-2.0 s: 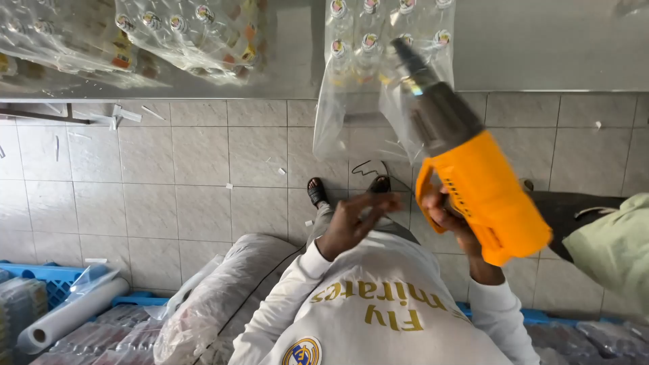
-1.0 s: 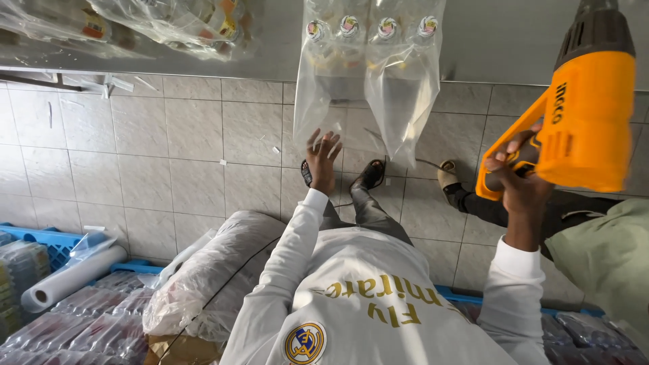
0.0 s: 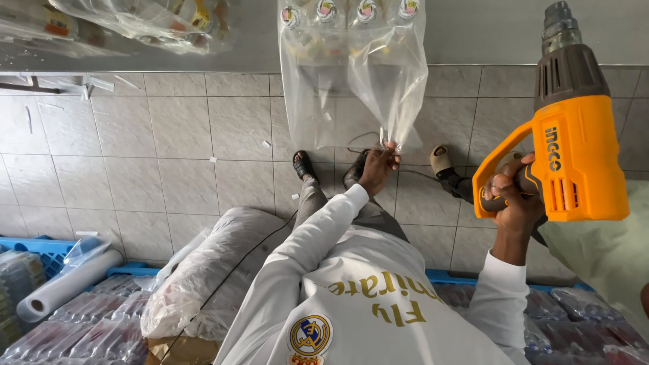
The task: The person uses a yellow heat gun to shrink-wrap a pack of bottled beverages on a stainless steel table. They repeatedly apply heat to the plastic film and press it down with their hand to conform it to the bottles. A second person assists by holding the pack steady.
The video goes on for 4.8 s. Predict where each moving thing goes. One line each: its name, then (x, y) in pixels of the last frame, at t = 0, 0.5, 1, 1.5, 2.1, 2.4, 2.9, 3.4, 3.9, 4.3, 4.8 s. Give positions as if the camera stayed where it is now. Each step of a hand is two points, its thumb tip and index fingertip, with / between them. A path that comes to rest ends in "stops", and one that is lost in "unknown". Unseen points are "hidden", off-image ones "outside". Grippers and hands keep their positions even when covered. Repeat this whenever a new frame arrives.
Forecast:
yellow heat gun: (573, 147) (560, 145) (563, 150) (553, 156) (565, 175) (563, 173) (561, 169) (556, 181) (479, 172) (409, 151) (405, 151)
plastic-wrapped pack of bottles: (352, 27) (351, 23) (355, 25) (348, 21) (349, 20) (350, 24) (349, 20) (349, 20) (349, 20) (349, 20) outside
left hand: (392, 144)/(395, 147) (389, 154)/(388, 156) (396, 151)/(397, 155) (407, 151)/(379, 105) (408, 124)/(414, 129) (395, 135)/(397, 137) (390, 112)/(383, 96) (383, 69)/(350, 52) (296, 87)/(286, 72) (301, 101)/(288, 89) (331, 112)/(322, 93)
right hand: (499, 179)/(524, 163) (492, 180)/(515, 163) (500, 188)/(512, 170) (495, 192)/(508, 173) (504, 209)/(520, 192) (503, 207)/(517, 188) (501, 204)/(515, 183) (496, 220)/(507, 198) (501, 193)/(484, 188) (398, 189)/(403, 189) (392, 190)/(399, 189)

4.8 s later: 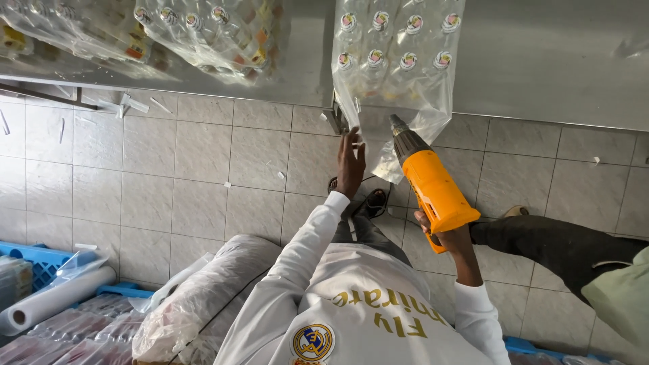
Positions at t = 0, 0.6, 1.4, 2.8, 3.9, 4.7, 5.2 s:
yellow heat gun: (431, 182) (442, 189) (465, 192) (445, 180) (477, 199) (467, 196) (446, 186)
left hand: (363, 143)/(358, 126) (378, 139)/(368, 123) (402, 118)/(384, 97) (392, 139)/(390, 137) (356, 94)/(347, 102) (370, 155)/(376, 154) (380, 158)/(386, 164)
right hand: (416, 218)/(423, 218) (419, 218)/(422, 215) (437, 219)/(438, 208) (427, 219)/(427, 204) (443, 232)/(446, 216) (436, 232)/(439, 214) (433, 226)/(427, 222)

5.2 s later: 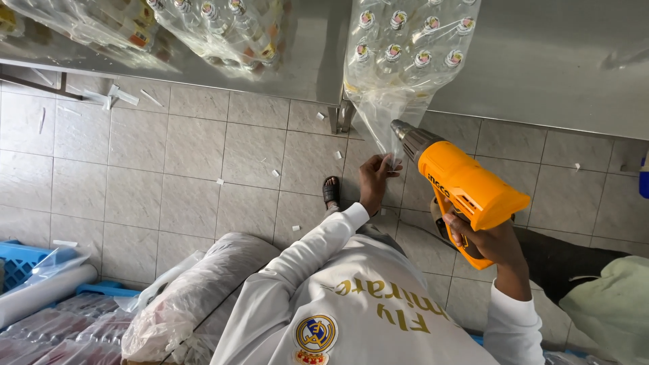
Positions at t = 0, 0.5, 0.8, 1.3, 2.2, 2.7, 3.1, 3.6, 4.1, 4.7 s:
yellow heat gun: (461, 180) (483, 169) (504, 170) (515, 163) (514, 170) (489, 178) (485, 175) (480, 183) (480, 179) (447, 176)
plastic-wrapped pack of bottles: (409, 45) (410, 42) (410, 31) stops
left hand: (390, 154)/(395, 160) (396, 138)/(396, 138) (400, 116)/(403, 119) (399, 115)/(402, 116) (402, 61)/(409, 69) (390, 43)/(393, 21) (413, 59)/(414, 38) (399, 59)/(397, 61) (387, 76)/(384, 72) (325, 129)/(324, 123)
right hand: (448, 219)/(442, 215) (465, 204)/(459, 193) (483, 209)/(482, 194) (489, 203)/(489, 189) (489, 209)/(491, 194) (466, 215)/(468, 199) (460, 213)/(462, 198) (457, 219)/(459, 204) (453, 208)/(453, 194) (441, 203)/(442, 190)

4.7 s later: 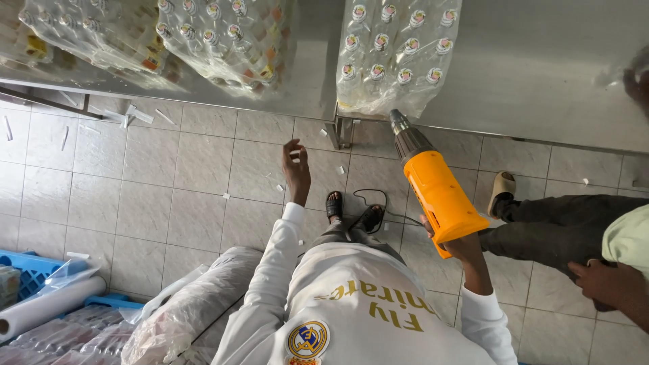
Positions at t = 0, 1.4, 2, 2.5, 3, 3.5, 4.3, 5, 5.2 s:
yellow heat gun: (436, 191) (436, 194) (439, 195) (437, 191) (401, 196) (354, 190) (350, 196) (421, 208) (431, 210)
left hand: (318, 146)/(318, 141) (315, 161)/(315, 153) (316, 163)/(317, 157) (311, 178)/(312, 170) (295, 174)/(298, 167) (261, 166)/(266, 160) (260, 161)/(265, 154) (300, 155)/(304, 148) (323, 140)/(325, 131)
right hand: (431, 217)/(432, 204) (429, 225)/(430, 215) (432, 234)/(435, 223) (430, 227)/(434, 216) (399, 223)/(404, 211) (357, 222)/(358, 211) (343, 222)/(348, 214) (397, 239)/(401, 227) (419, 247)/(420, 228)

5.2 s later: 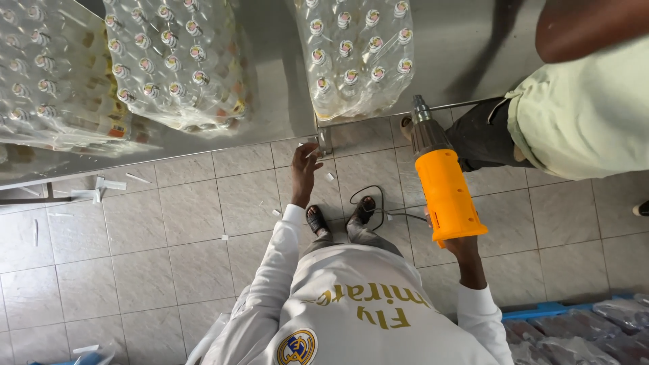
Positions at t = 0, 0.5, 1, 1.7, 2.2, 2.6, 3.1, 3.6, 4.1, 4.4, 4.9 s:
yellow heat gun: (443, 187) (428, 180) (424, 176) (423, 176) (415, 179) (377, 186) (371, 186) (413, 178) (469, 149) (480, 136) (475, 150)
left hand: (315, 153)/(313, 143) (318, 138)/(311, 123) (313, 162)/(305, 149) (307, 170)/(302, 157) (300, 174)/(297, 162) (294, 177)/(293, 167) (290, 180)/(289, 170) (306, 171)/(306, 161) (301, 137)/(301, 131) (275, 68)/(287, 68) outside
right hand: (445, 225)/(439, 207) (431, 208)/(431, 198) (430, 205)/(428, 193) (426, 205)/(424, 195) (420, 212)/(417, 195) (389, 213)/(384, 201) (383, 214)/(377, 200) (421, 208)/(421, 199) (450, 177)/(452, 168) (457, 163)/(458, 156) (462, 174)/(460, 172)

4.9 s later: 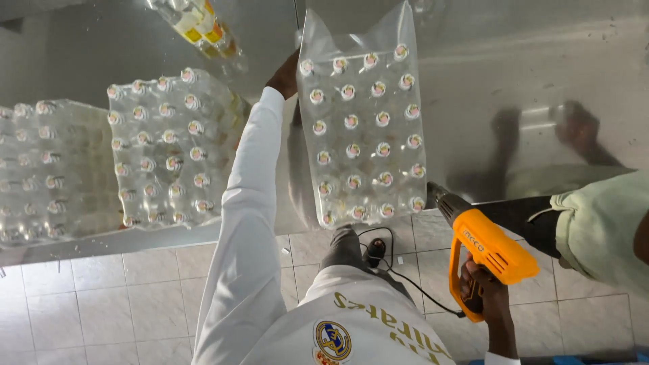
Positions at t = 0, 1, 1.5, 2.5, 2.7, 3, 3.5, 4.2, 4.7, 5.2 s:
yellow heat gun: (487, 243) (478, 228) (476, 227) (477, 217) (479, 220) (482, 220) (488, 219) (492, 211) (486, 186) (487, 212)
plastic-wrapped pack of bottles: (365, 137) (356, 141) (359, 146) (364, 137) (364, 138) (364, 144) (389, 120) (402, 95) (393, 38) (357, 1)
left hand: (296, 41)/(301, 37) (311, 72)/(323, 77) (336, 58)/(340, 60) (336, 63)/(345, 75) (344, 67)/(347, 73) (343, 73)/(343, 75) (386, 32)/(383, 51) (399, 38)/(369, 43) outside outside/(273, 5)
right hand: (469, 265)/(467, 261) (458, 247)/(458, 242) (455, 245)/(457, 240) (459, 237)/(461, 231) (460, 239)/(462, 233) (462, 238)/(465, 232) (468, 236)/(470, 230) (473, 226)/(474, 221) (465, 201)/(464, 198) (462, 230)/(465, 225)

